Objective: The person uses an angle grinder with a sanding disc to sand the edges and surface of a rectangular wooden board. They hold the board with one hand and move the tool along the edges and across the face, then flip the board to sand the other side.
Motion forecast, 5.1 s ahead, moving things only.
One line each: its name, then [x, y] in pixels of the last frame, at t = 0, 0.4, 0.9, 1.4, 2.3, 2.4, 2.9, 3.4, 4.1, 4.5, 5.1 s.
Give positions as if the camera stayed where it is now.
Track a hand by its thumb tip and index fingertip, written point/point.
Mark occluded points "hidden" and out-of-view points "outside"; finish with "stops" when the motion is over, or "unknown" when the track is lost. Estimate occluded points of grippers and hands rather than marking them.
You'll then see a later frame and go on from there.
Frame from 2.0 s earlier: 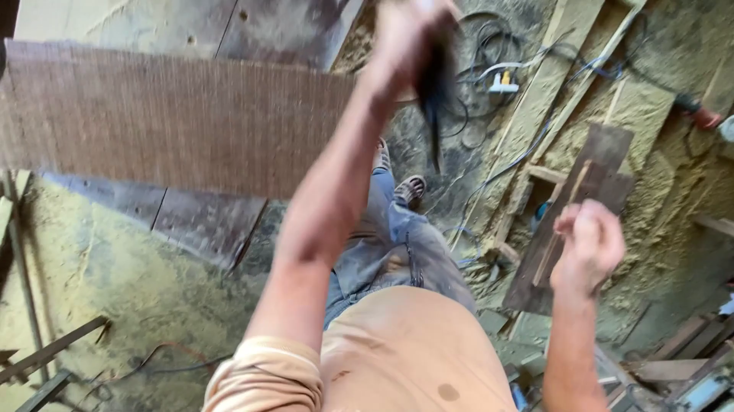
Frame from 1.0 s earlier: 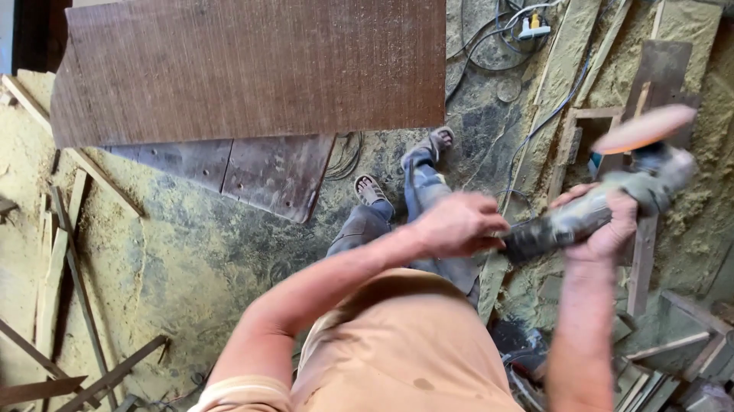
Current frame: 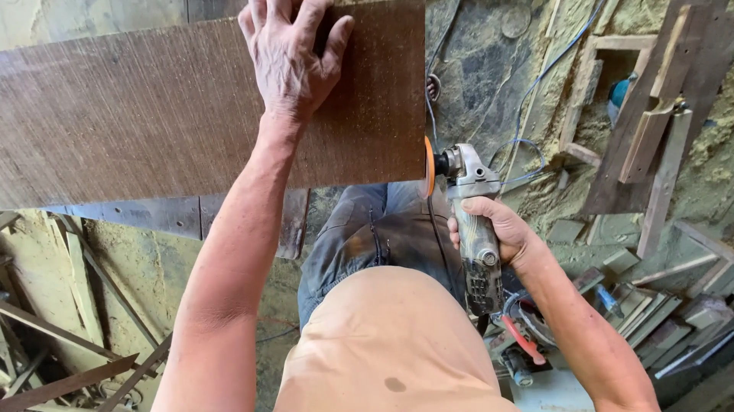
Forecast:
angle grinder with orange sanding disc: [475, 213] [475, 216] [478, 196] [482, 171] [487, 91] [490, 92] [489, 134] [478, 202] [473, 216] [475, 199] [473, 198]
rectangular brown wooden board: [212, 109] [219, 111] [217, 107] [212, 107] [200, 107] [201, 108] [208, 106] [220, 103] [229, 103] stops
left hand: [350, 18]/outside [349, 19]/[326, 1] [346, 13]/outside [343, 4]/outside [342, 5]/outside [343, 6]/outside [342, 3]/outside [344, 11]/outside [341, 8]/outside stops
right hand: [465, 208]/[455, 214] [463, 211]/[456, 214] [464, 192]/[458, 197] [469, 169]/[460, 172] [474, 89]/[466, 89] [477, 89]/[465, 91] [471, 137]/[463, 126] [464, 202]/[459, 203] [457, 213]/[453, 214] [457, 198]/[453, 198] [456, 200]/[449, 191]

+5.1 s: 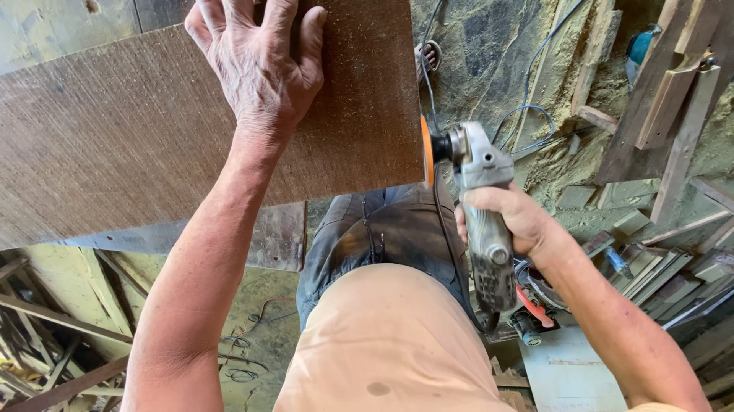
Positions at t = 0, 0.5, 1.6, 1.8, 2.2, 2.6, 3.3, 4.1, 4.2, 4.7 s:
angle grinder with orange sanding disc: [484, 203] [486, 213] [489, 158] [489, 180] [490, 159] [489, 164] [489, 176] [479, 214] [479, 210] [482, 176]
rectangular brown wooden board: [204, 117] [202, 115] [177, 109] [177, 110] [178, 104] [167, 105] [185, 113] [216, 113] [212, 110] [190, 105]
left hand: [319, 8]/outside [319, 6]/outside outside outside outside outside [327, 3]/outside [326, 5]/outside [326, 1]/outside outside
right hand: [466, 206]/[457, 193] [466, 214]/[462, 208] [471, 163]/[461, 155] [469, 183]/[463, 180] [470, 161]/[464, 160] [470, 165]/[464, 166] [470, 178]/[461, 177] [462, 210]/[458, 213] [462, 207]/[457, 210] [463, 174]/[457, 177]

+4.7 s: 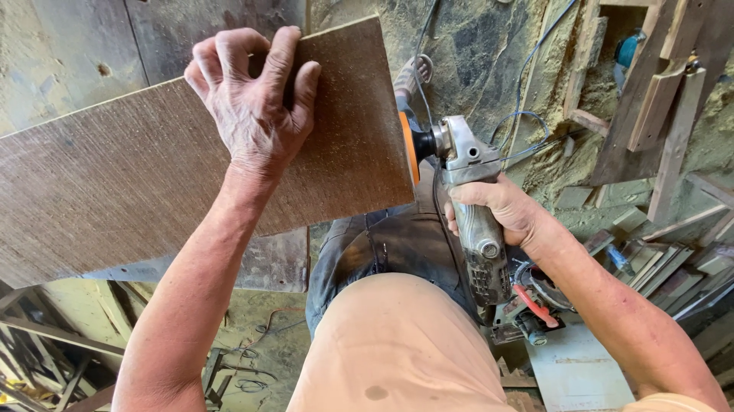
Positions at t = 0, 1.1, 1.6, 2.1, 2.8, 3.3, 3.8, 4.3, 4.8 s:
angle grinder with orange sanding disc: [474, 198] [472, 145] [467, 110] [470, 96] [469, 120] [469, 155] [467, 195] [466, 218] [466, 209]
rectangular brown wooden board: [201, 162] [170, 153] [161, 150] [159, 150] [175, 149] [200, 149] [218, 156] [215, 161] [206, 159]
left hand: [314, 59]/[294, 30] [307, 55]/[285, 24] [301, 53]/[281, 21] [300, 51]/[279, 19] [302, 49]/[281, 16] [305, 49]/[285, 21] [310, 51]/[289, 25] [308, 50]/[290, 28] [307, 53]/[285, 23]
right hand: [455, 197]/[450, 199] [451, 150]/[447, 143] [446, 116]/[443, 117] [448, 103]/[442, 102] [448, 123]/[440, 124] [447, 161]/[435, 147] [448, 199]/[446, 198] [447, 222]/[444, 219] [446, 209]/[442, 208]

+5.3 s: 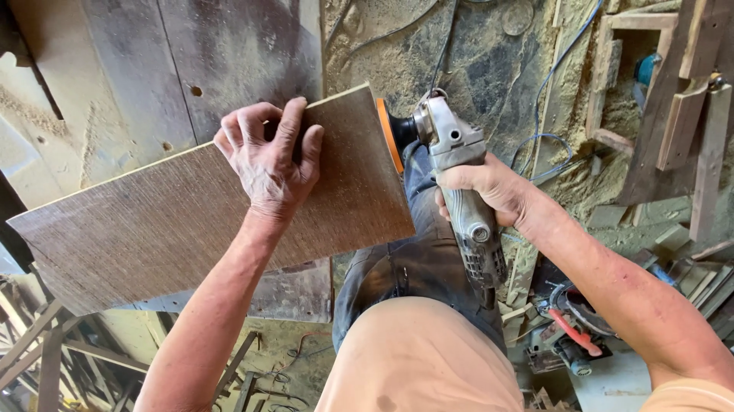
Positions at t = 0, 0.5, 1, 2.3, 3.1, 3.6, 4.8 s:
angle grinder with orange sanding disc: [462, 181] [458, 148] [466, 148] [483, 249] [482, 256] [479, 243] [464, 181]
rectangular brown wooden board: [224, 206] [205, 210] [185, 218] [214, 214] [221, 209] [218, 208] [189, 213]
left hand: [319, 131]/[302, 104] [318, 131]/[301, 105] [313, 122]/[291, 103] [315, 122]/[296, 101] [314, 118]/[295, 107] [312, 118]/[293, 101] [302, 123]/[283, 100]
right hand: [438, 188]/[438, 185] [435, 155]/[428, 145] [451, 152]/[441, 142] [468, 252]/[461, 247] [466, 258]/[462, 255] [463, 243]/[459, 241] [446, 182]/[443, 179]

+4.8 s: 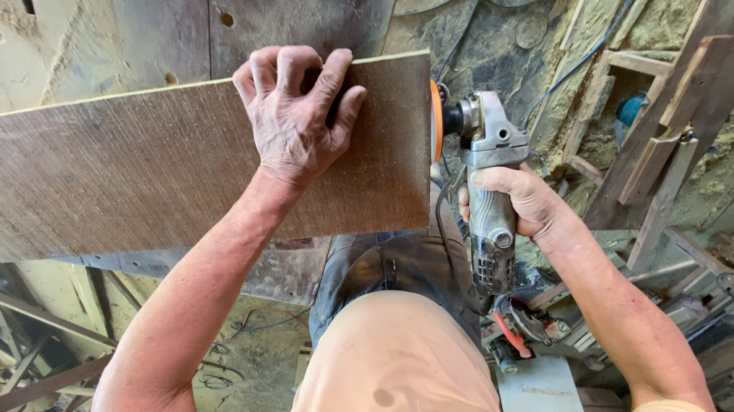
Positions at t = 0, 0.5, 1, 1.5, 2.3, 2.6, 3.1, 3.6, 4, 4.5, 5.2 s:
angle grinder with orange sanding disc: [493, 183] [496, 159] [499, 151] [500, 176] [487, 275] [472, 261] [472, 251] [481, 203] [499, 144] [487, 222] [503, 201]
rectangular brown wooden board: [209, 164] [203, 163] [205, 161] [214, 162] [246, 178] [268, 186] [258, 176] [242, 155] [222, 155] [228, 161] [223, 174]
left hand: [362, 86]/[345, 54] [361, 83]/[344, 51] [362, 83]/[344, 51] [362, 83]/[346, 53] [362, 85]/[348, 64] [375, 91]/[355, 68] [370, 87]/[350, 59] [366, 82]/[346, 46] [358, 87]/[344, 51] [363, 83]/[343, 49] [356, 90]/[337, 63]
right hand: [476, 181]/[470, 177] [479, 157]/[473, 152] [484, 153]/[474, 144] [481, 179]/[472, 168] [472, 274]/[464, 268] [457, 261]/[451, 254] [458, 251]/[452, 244] [462, 202]/[454, 199] [466, 141]/[459, 135] [471, 222]/[461, 219] [492, 194]/[475, 197]

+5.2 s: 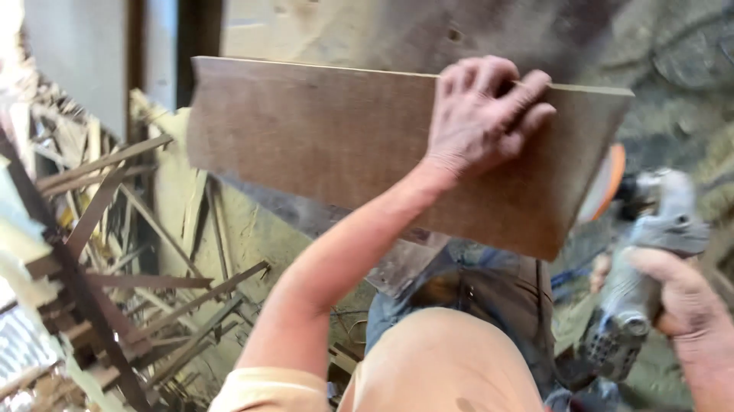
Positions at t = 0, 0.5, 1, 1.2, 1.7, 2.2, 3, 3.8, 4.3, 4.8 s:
angle grinder with orange sanding disc: [642, 269] [499, 261] [358, 254] [307, 243] [568, 260] [372, 210] [360, 181] [388, 159] [230, 151] [262, 148]
rectangular brown wooden board: [390, 149] [387, 162] [341, 180] [375, 153] [367, 160] [373, 164] [361, 163] stops
left hand: [547, 107]/[541, 79] [565, 108]/[551, 89] [174, 142]/[171, 146] [228, 138]/[236, 136] [220, 145]/[221, 134] [222, 144]/[222, 136] [225, 165]/[216, 151] stops

